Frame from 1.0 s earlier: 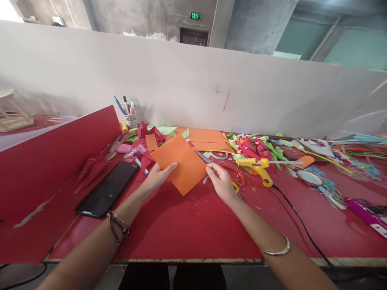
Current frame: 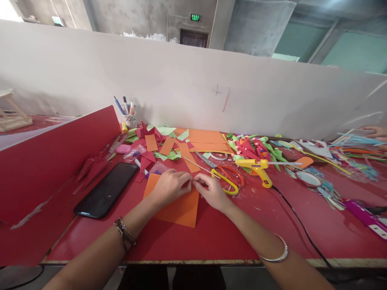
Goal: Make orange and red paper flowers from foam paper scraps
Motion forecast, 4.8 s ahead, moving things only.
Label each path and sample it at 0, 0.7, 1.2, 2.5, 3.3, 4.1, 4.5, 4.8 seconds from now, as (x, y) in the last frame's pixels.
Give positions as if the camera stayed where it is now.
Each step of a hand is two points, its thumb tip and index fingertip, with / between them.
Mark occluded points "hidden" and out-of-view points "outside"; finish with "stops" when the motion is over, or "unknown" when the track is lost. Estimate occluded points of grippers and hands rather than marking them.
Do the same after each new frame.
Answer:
orange paper sheet: (174, 201) (180, 201) (182, 203) (181, 215) (190, 207) (184, 205) (186, 192) (183, 188)
left hand: (188, 181)/(188, 185) (158, 179)/(158, 184) (169, 184)/(159, 195) (179, 189)/(178, 194) (169, 187)/(171, 192) (166, 187)/(158, 198) (165, 193)/(171, 184) (177, 188)/(174, 194)
right hand: (193, 182)/(193, 187) (200, 178)/(202, 184) (202, 177)/(201, 183) (188, 192)/(191, 199) (203, 188)/(202, 193) (220, 181)/(216, 187) (204, 178)/(200, 183) (194, 184)/(199, 175)

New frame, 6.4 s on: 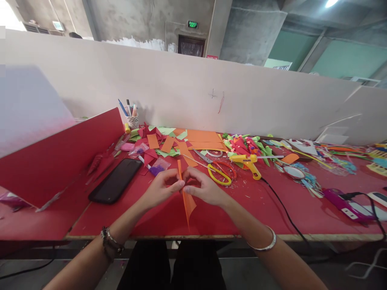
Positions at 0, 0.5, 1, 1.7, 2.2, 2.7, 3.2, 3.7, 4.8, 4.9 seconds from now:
orange paper sheet: (186, 196) (188, 192) (188, 193) (187, 198) (186, 199) (205, 195) (209, 196) (222, 189) (200, 203) (202, 202)
orange paper half-sheet: hidden hidden hidden hidden hidden (171, 203) (173, 204) (174, 200) (194, 157) (194, 157)
left hand: (185, 181)/(180, 186) (180, 177)/(181, 184) (153, 187)/(144, 196) (178, 185)/(180, 176) (178, 185)/(180, 177) (183, 197)/(185, 184) (182, 200)/(185, 185) (183, 222)/(183, 193) (192, 225)/(198, 201) (189, 218)/(195, 195)
right hand: (183, 188)/(184, 185) (186, 180)/(182, 182) (207, 170)/(208, 175) (206, 182)/(205, 171) (206, 188)/(205, 174) (213, 190)/(219, 173) (222, 200)/(223, 182) (236, 196)/(229, 188) (213, 214)/(208, 219) (216, 215)/(210, 218)

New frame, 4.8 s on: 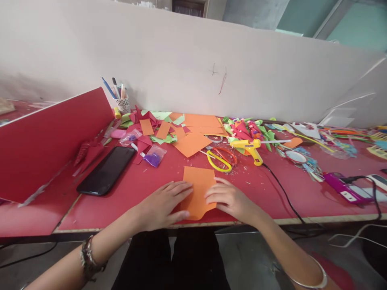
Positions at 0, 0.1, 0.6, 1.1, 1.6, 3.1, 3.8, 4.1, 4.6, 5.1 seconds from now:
orange paper sheet: (198, 192) (200, 191) (192, 188) (192, 187) (191, 188) (191, 185) (193, 185) (192, 185) (195, 183) (196, 183)
left hand: (189, 215)/(196, 190) (187, 208)/(193, 184) (187, 200)/(190, 175) (190, 199)/(187, 169) (190, 199)/(188, 171) (185, 210)/(196, 190) (191, 200)/(191, 200) (186, 208)/(195, 188) (184, 212)/(193, 187) (183, 212)/(194, 187)
right hand: (212, 202)/(207, 208) (215, 203)/(208, 207) (193, 184)/(199, 186) (192, 178)/(194, 182) (190, 177)/(192, 180) (191, 175)/(196, 180) (191, 176)/(196, 180) (190, 176)/(196, 180) (196, 202)/(190, 195) (208, 205)/(201, 195)

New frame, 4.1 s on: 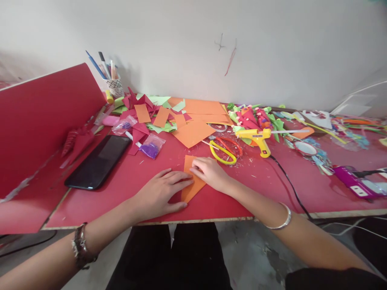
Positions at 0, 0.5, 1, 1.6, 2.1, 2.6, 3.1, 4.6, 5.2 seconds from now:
orange paper sheet: (193, 179) (196, 177) (197, 177) (195, 176) (195, 187) (196, 199) (192, 200) (192, 187) (194, 184)
left hand: (186, 203)/(196, 182) (184, 208)/(194, 180) (182, 208)/(195, 181) (182, 205)/(195, 179) (191, 225)/(198, 190) (188, 217)/(198, 207) (174, 203)/(188, 197) (174, 199)/(162, 208) (173, 205)/(196, 201)
right hand: (191, 169)/(197, 173) (198, 198)/(190, 190) (210, 200)/(202, 189) (211, 193)/(203, 174) (210, 230)/(198, 192) (206, 215)/(198, 202) (209, 208)/(200, 207) (196, 193)/(205, 195) (196, 191)/(204, 194)

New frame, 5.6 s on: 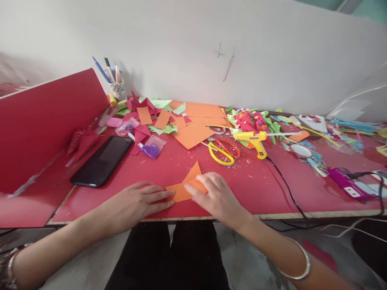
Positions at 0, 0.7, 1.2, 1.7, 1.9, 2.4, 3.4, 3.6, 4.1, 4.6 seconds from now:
orange paper sheet: (189, 186) (191, 186) (190, 186) (186, 191) (198, 189) (202, 186) (202, 187) (202, 186) (190, 187) (186, 188)
left hand: (152, 208)/(176, 206) (154, 212)/(174, 207) (150, 209)/(174, 208) (170, 184)/(179, 181) (187, 189)/(186, 184) (189, 185)/(190, 174) (186, 185)/(192, 177) (186, 185)/(191, 177) (201, 210)/(208, 194) (206, 241)/(209, 194)
right hand: (195, 198)/(185, 186) (213, 210)/(204, 196) (200, 198)/(190, 175) (202, 178)/(197, 185) (201, 171)/(196, 180) (202, 168)/(201, 172) (207, 174)/(205, 174) (210, 176)/(207, 176) (214, 186)/(211, 175) (221, 190)/(214, 188)

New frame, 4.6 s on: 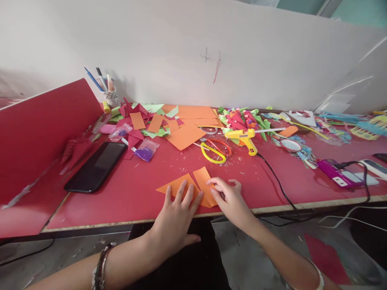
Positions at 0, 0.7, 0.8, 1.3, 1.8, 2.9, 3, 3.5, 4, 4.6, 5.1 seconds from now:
orange paper sheet: (180, 188) (186, 179) (186, 178) (183, 180) (183, 177) (173, 186) (174, 189) (178, 193) (179, 197) (178, 182) (177, 183)
orange paper strip: (206, 186) (205, 168) (203, 168) (149, 114) (136, 108) (139, 107) stops
left hand: (201, 239)/(203, 193) (205, 187)/(200, 188) (203, 184)/(197, 189) (146, 122)/(143, 132) (138, 114)/(135, 111) (167, 206)/(170, 187) (166, 218)/(170, 190) (169, 220)/(175, 195) (169, 215)/(178, 196) (171, 193)/(172, 195) (165, 188)/(157, 195)
right hand: (214, 188)/(207, 187) (212, 176)/(208, 173) (210, 175)/(207, 172) (193, 202)/(190, 180) (197, 189)/(189, 178) (193, 184)/(181, 184) (196, 187)/(183, 187) (196, 204)/(183, 204) (199, 198)/(185, 198) (190, 190)/(189, 194) (189, 182)/(196, 190)

